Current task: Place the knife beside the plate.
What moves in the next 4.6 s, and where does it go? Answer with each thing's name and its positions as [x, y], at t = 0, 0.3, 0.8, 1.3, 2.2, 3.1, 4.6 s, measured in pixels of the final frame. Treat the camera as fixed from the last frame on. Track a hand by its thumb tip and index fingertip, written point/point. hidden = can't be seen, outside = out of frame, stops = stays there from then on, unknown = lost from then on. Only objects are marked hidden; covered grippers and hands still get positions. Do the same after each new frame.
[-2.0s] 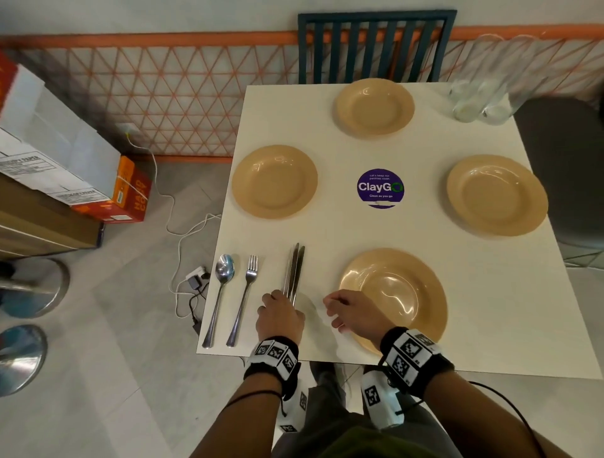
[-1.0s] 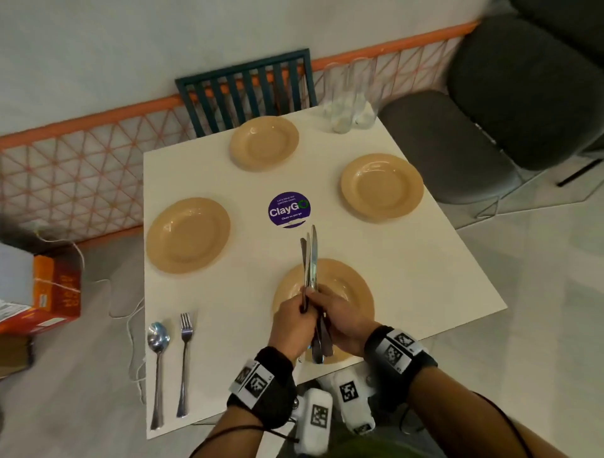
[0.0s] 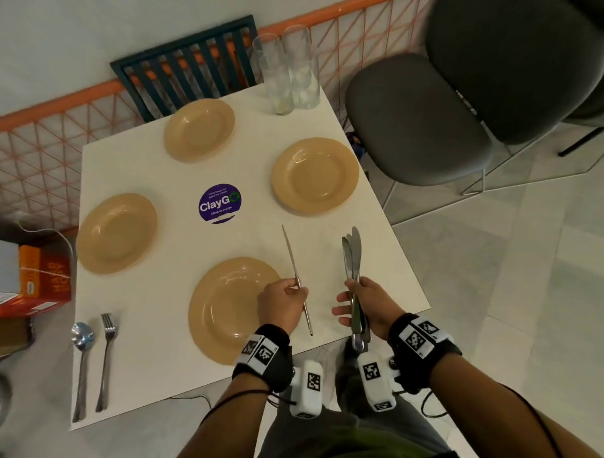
silver table knife: hidden hidden hidden hidden hidden [319, 270] [282, 130]
silver table knife: [356, 288] [371, 288] [366, 287] [359, 287] [355, 287] [330, 269] [333, 184]
left hand: [308, 287]/[304, 281] [312, 290]/[307, 291] [309, 294]/[301, 291] [304, 301]/[297, 288] [302, 302]/[295, 290] [313, 312]/[331, 298] [274, 125]/[282, 124]
right hand: [347, 279]/[343, 287] [363, 287]/[361, 293] [358, 284]/[354, 290] [350, 285]/[348, 291] [346, 286]/[344, 290] [320, 272]/[313, 274] [323, 182]/[319, 191]

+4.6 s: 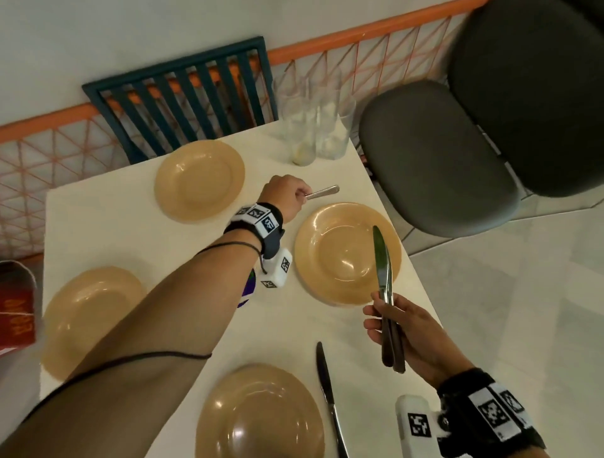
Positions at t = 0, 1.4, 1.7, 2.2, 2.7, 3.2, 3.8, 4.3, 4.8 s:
silver table knife: [308, 196] [337, 198] [337, 197] [321, 203] stops
silver table knife: hidden hidden hidden hidden [341, 287] [203, 363] [70, 311] [129, 220] hidden
silver table knife: [389, 297] [409, 280] [408, 279] [401, 280] [350, 296] [238, 343] [196, 353] [268, 326] hidden
left hand: [301, 195]/[310, 192] [335, 193]/[342, 190] [336, 193]/[342, 190] [325, 182]/[329, 175] [339, 327]/[329, 312] [222, 400]/[235, 394] [43, 289]/[68, 275] [101, 184]/[108, 184] unknown
right hand: [379, 298]/[368, 299] [402, 285]/[389, 280] [400, 283]/[388, 279] [396, 284]/[382, 280] [343, 297]/[329, 292] [223, 345]/[215, 352] [174, 358]/[178, 354] [267, 322]/[253, 331] unknown

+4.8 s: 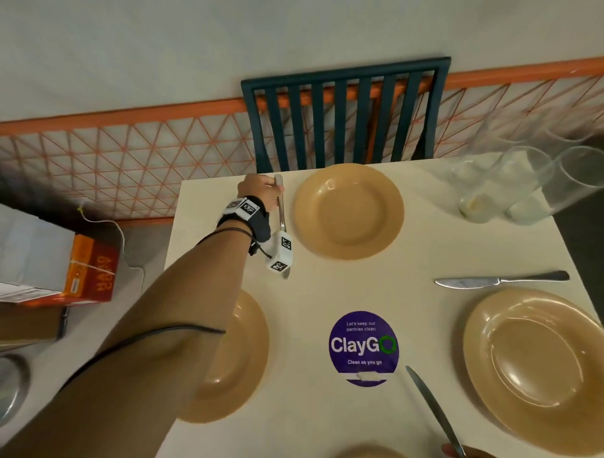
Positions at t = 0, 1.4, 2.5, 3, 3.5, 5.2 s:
silver table knife: hidden hidden hidden [423, 452] outside hidden

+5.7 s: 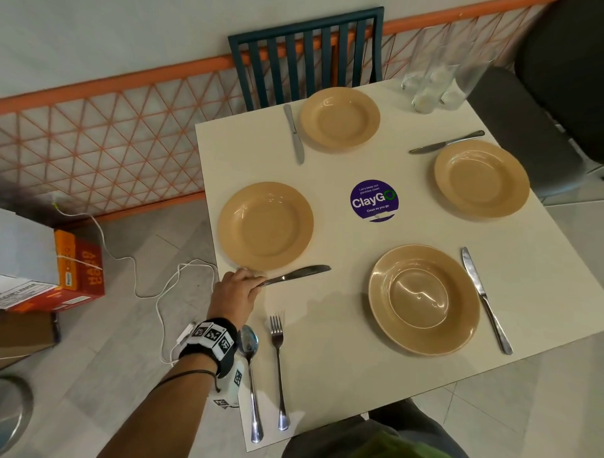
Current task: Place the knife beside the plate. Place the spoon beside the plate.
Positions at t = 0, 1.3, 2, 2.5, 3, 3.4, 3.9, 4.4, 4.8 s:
silver spoon: [252, 382] [252, 382] [252, 382] [252, 382] [264, 383] [276, 386] [493, 334] [523, 331] [540, 329]

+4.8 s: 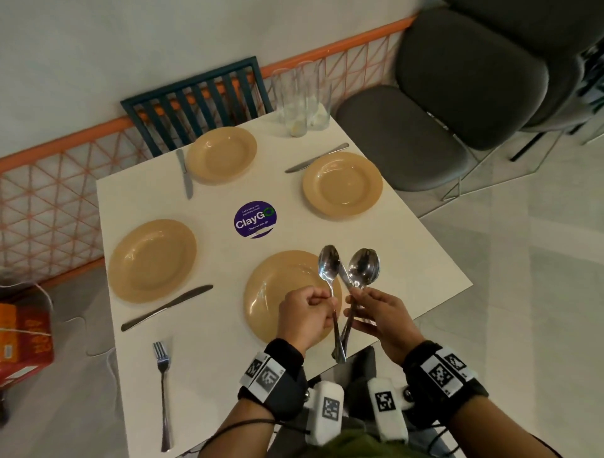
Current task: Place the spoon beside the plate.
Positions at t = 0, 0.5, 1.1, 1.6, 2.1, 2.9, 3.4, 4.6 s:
silver spoon: [333, 297] [367, 284] [364, 278] stops
silver spoon: hidden hidden hidden hidden hidden hidden [287, 185] [317, 140]
silver spoon: [352, 304] [428, 292] [463, 293] [466, 292] [460, 287] [383, 262] [348, 243] [374, 190]
left hand: [335, 299]/[334, 296] [373, 282]/[372, 279] [369, 274]/[368, 274] [367, 274]/[366, 274] [377, 264]/[372, 262] [377, 267]/[388, 263] [285, 193]/[291, 186] [315, 139]/[320, 140]
right hand: [354, 289]/[347, 297] [426, 277]/[417, 287] [457, 281]/[452, 290] [461, 280]/[454, 290] [455, 274]/[447, 285] [369, 245]/[362, 256] [341, 228]/[337, 237] [368, 181]/[363, 193]

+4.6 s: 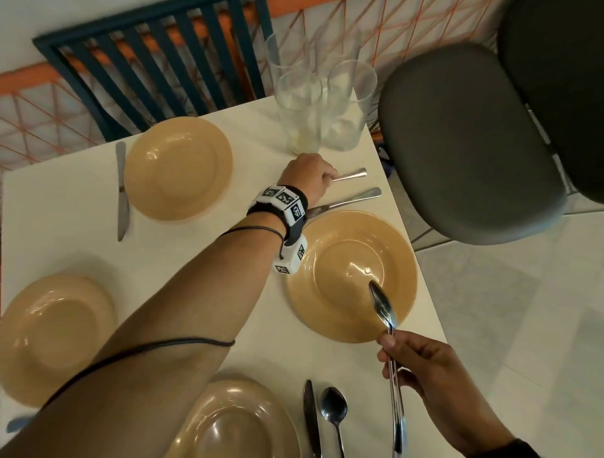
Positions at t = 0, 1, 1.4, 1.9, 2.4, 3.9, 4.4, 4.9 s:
silver spoon: hidden hidden hidden outside [38, 238] [95, 195] stops
silver spoon: [394, 364] [377, 361] [310, 424] outside [183, 416] [227, 355] [206, 381] outside
left hand: [327, 175]/[336, 175] [332, 238]/[340, 226] [288, 418]/[302, 402] outside [26, 232]/[33, 219] [80, 179]/[85, 183] [116, 356]/[122, 351] outside
right hand: [387, 342]/[373, 350] [374, 342]/[364, 347] [303, 401]/[302, 397] [165, 457]/outside [170, 391]/[160, 402] [220, 343]/[205, 365] [199, 362]/[181, 374] [172, 451]/[149, 453]

